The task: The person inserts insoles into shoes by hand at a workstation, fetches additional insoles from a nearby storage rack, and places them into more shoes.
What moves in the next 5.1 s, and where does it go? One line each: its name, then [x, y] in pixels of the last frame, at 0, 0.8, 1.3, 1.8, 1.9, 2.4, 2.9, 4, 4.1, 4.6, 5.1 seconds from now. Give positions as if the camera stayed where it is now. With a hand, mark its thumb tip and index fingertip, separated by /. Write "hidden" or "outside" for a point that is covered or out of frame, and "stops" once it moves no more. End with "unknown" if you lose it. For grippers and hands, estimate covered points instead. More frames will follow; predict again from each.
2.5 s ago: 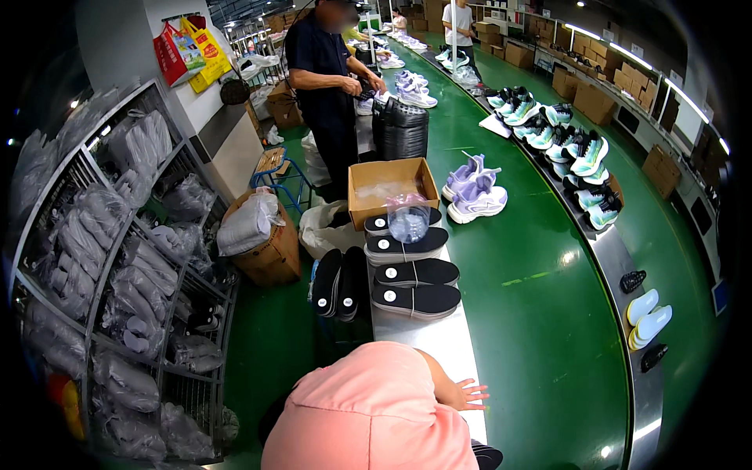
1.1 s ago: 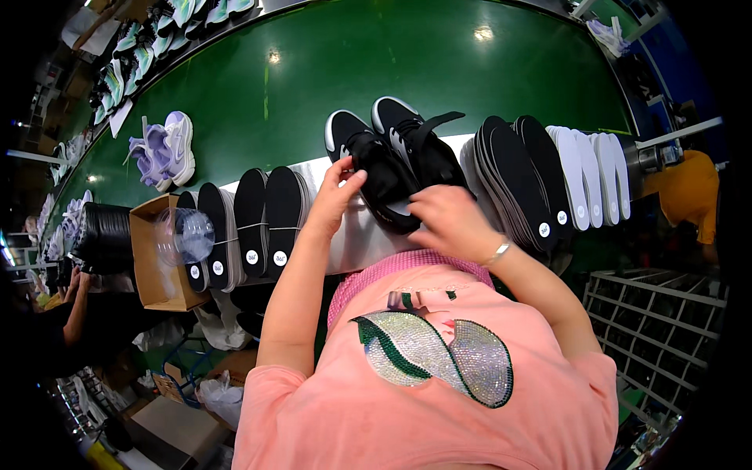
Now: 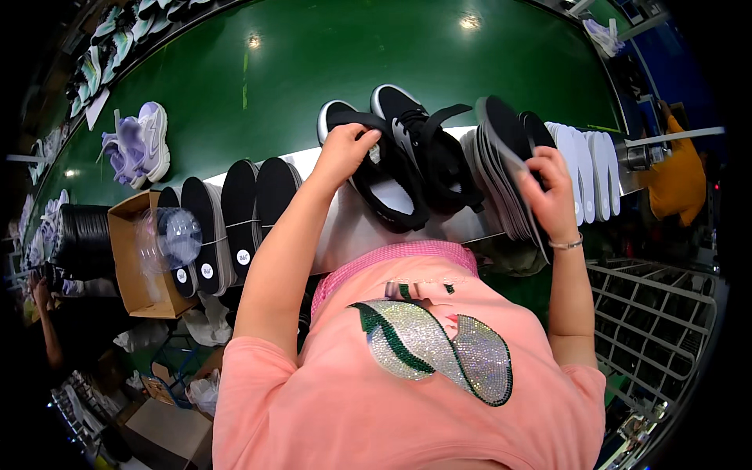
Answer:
black sneaker with grey toe: [374, 168] [371, 166] [369, 163] [370, 169] [371, 166] [370, 178] [365, 142] [386, 165] [386, 165] [390, 151] [402, 134]
black insole with size sticker: [515, 153] [401, 183] hidden hidden hidden hidden [382, 178] [409, 182] stops
left hand: [377, 133]/[374, 137] [368, 129]/[367, 131] [369, 124]/[371, 126] [367, 129]/[371, 133] [366, 127]/[369, 130] [374, 139]/[376, 143] [370, 116]/[365, 114] [268, 197]/[254, 186] [375, 219]/[367, 203] [392, 213]/[380, 195] [437, 179]/[441, 113]
right hand: [519, 180]/[526, 177] [426, 214]/[435, 201] [399, 192]/[397, 190] [406, 201]/[404, 199] [408, 209]/[410, 205] [376, 162]/[377, 177] [417, 139]/[417, 147] [420, 225]/[422, 200] [444, 204]/[451, 186] [449, 218]/[454, 204] [533, 170]/[545, 162]

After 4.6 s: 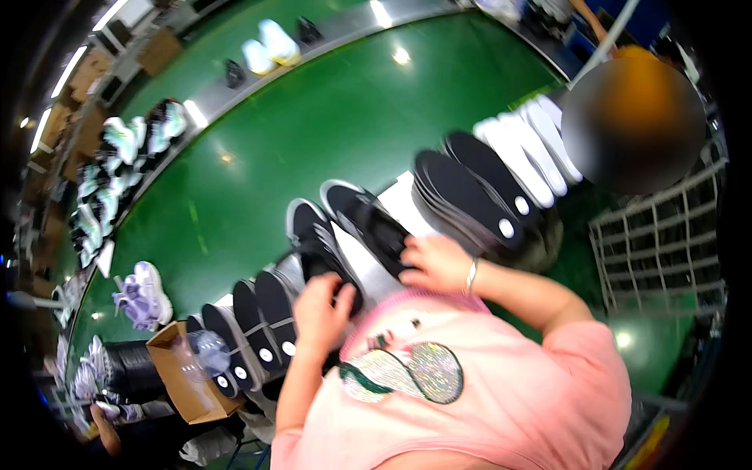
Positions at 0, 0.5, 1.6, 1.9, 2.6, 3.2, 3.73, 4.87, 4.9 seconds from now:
black sneaker with grey toe: [320, 253] [306, 242] stops
black sneaker with grey toe: [370, 228] [379, 225] [389, 236] [387, 233] [370, 223] [363, 219] [375, 206] [373, 221] [375, 219]
black insole with size sticker: [490, 173] [477, 159] [402, 243] hidden hidden hidden hidden hidden hidden
left hand: [351, 297]/[337, 286] [389, 246]/[361, 191] [385, 222]/[375, 214] [389, 219]/[376, 211] [369, 205]/[360, 203] [366, 203]/[357, 199] [375, 183]/[361, 178] [374, 207]/[370, 207] [373, 208]/[370, 207]
right hand: [410, 278]/[411, 263] [488, 184]/[497, 169] [416, 266]/[425, 259] [406, 261]/[411, 252] [390, 246]/[390, 244] [374, 241]/[372, 237] [395, 245]/[393, 241] [373, 214]/[367, 218] [372, 214]/[367, 219]

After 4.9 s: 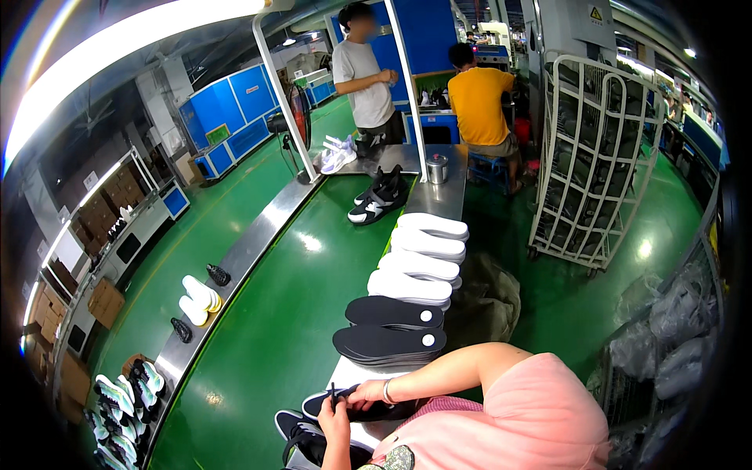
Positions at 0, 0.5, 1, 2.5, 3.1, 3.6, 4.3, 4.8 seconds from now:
black sneaker with grey toe: [308, 442] [308, 442] [308, 442] [308, 442] [287, 450] [249, 428] stops
black sneaker with grey toe: [355, 403] [348, 408] [366, 450] [352, 410] [322, 428] [266, 407] stops
left hand: [340, 400]/[340, 400] [337, 400]/[340, 401] [338, 411]/[340, 412] [333, 451]/[301, 447] [303, 444]/[280, 433] [347, 446]/[338, 442] outside outside
right hand: [345, 403]/[347, 407] [347, 402]/[352, 406] [366, 427]/[367, 430] [373, 409]/[367, 401] [397, 422]/[397, 421] [404, 405]/[405, 406] [455, 402]/[456, 399] unknown

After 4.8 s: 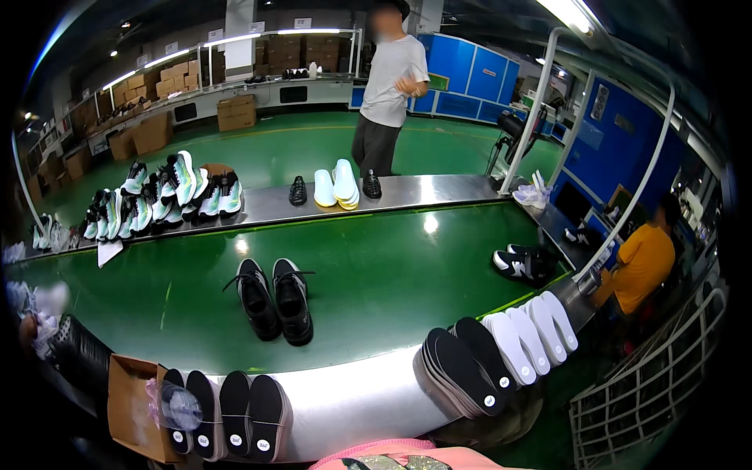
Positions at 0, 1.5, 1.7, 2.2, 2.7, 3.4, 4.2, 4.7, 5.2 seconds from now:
black sneaker with grey toe: [293, 301] [293, 301] [293, 301] [293, 301] [287, 303] [272, 304] stops
black sneaker with white logo: [531, 256] [531, 256] [531, 256] [531, 256] [531, 256] [531, 256] [531, 256] [523, 231] hidden
black sneaker with white logo: [519, 269] [519, 269] [519, 269] [519, 269] [519, 269] [519, 269] [519, 269] [510, 249] hidden
left hand: [304, 448]/[309, 451] outside outside outside [298, 346]/[289, 330] [371, 418]/[356, 398] [366, 387]/[352, 367] [372, 406]/[356, 388] [382, 398]/[368, 377]

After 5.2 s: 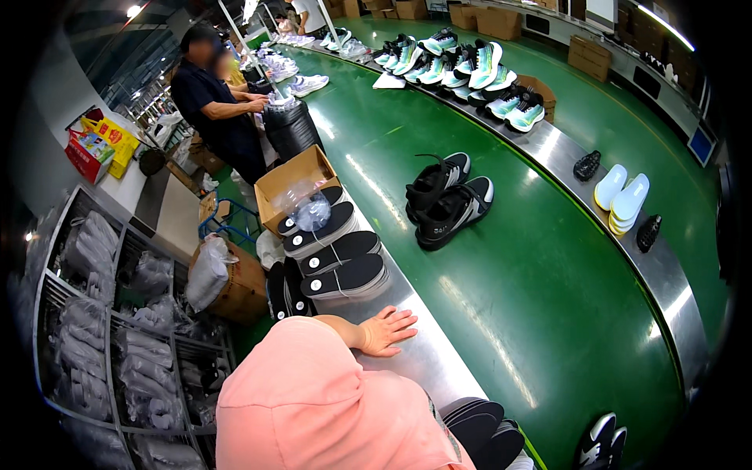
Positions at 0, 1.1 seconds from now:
left hand: [395, 351]/[415, 331] [378, 330]/[396, 296]

